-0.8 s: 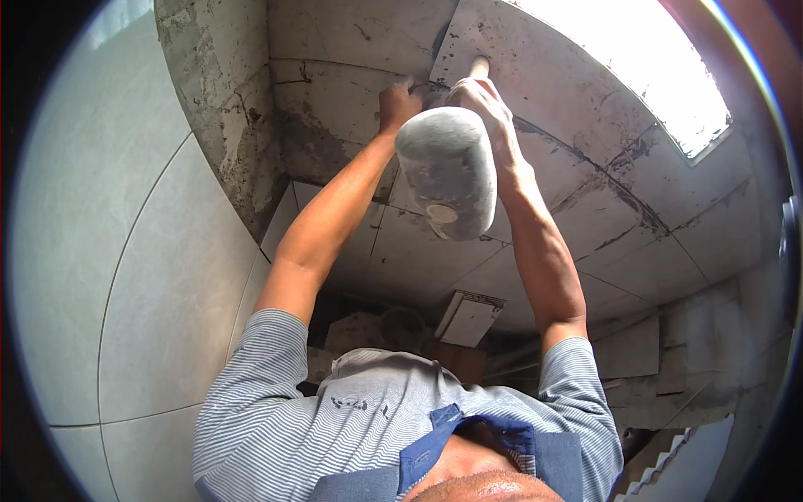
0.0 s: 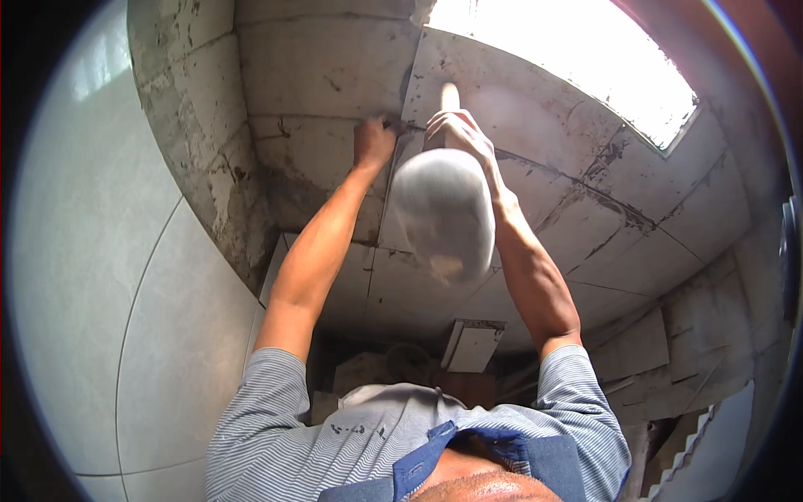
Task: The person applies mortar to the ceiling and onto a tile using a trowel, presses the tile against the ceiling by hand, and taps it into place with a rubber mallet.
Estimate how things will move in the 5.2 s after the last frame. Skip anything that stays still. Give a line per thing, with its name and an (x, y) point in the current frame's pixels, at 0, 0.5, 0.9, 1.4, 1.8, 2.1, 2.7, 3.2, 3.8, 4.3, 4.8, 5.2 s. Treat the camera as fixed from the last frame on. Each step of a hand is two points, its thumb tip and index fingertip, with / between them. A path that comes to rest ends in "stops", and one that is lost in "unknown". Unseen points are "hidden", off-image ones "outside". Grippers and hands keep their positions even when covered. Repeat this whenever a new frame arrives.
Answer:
rubber mallet with wooden handle: (443, 201) (466, 206) (484, 210) (506, 216) (472, 225) (478, 230) (533, 258) (553, 226) (519, 281) (485, 212) (478, 190) (511, 208)
left hand: (406, 123)/(395, 122) (417, 121)/(408, 119) (410, 120)/(399, 121) (405, 121)/(395, 123) (408, 120)/(397, 120) (408, 120)/(396, 119) (423, 101)/(415, 78) (492, 83)/(505, 45) (473, 55)/(489, 38) (467, 37)/(476, 15) (416, 111)/(407, 103) (412, 124)/(398, 116)

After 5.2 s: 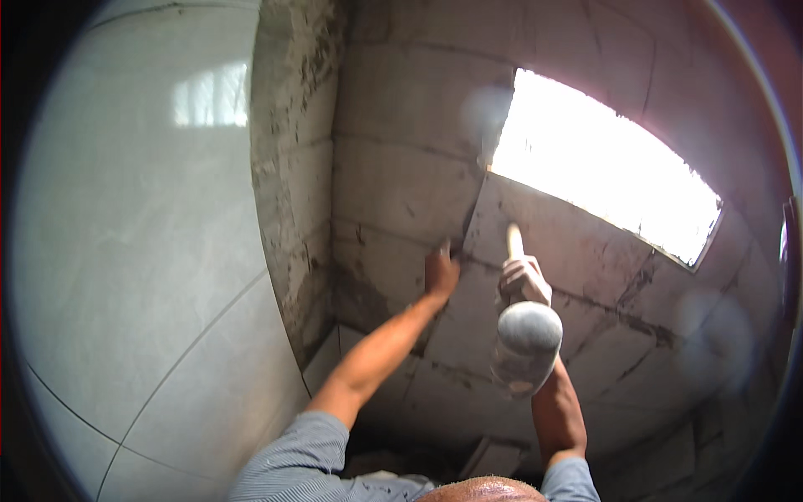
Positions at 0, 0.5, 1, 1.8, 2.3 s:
rubber mallet with wooden handle: (527, 333) (513, 316) (508, 309) (561, 453) (683, 347)
left hand: (453, 252)/(442, 243) (454, 250)/(442, 244) (449, 248)/(443, 241) (496, 197)/(495, 187) (515, 197)/(512, 183)
right hand: (497, 304)/(498, 291) (488, 295)/(488, 282) (492, 290)/(495, 276) (541, 435)/(553, 434) (652, 323)/(647, 336)

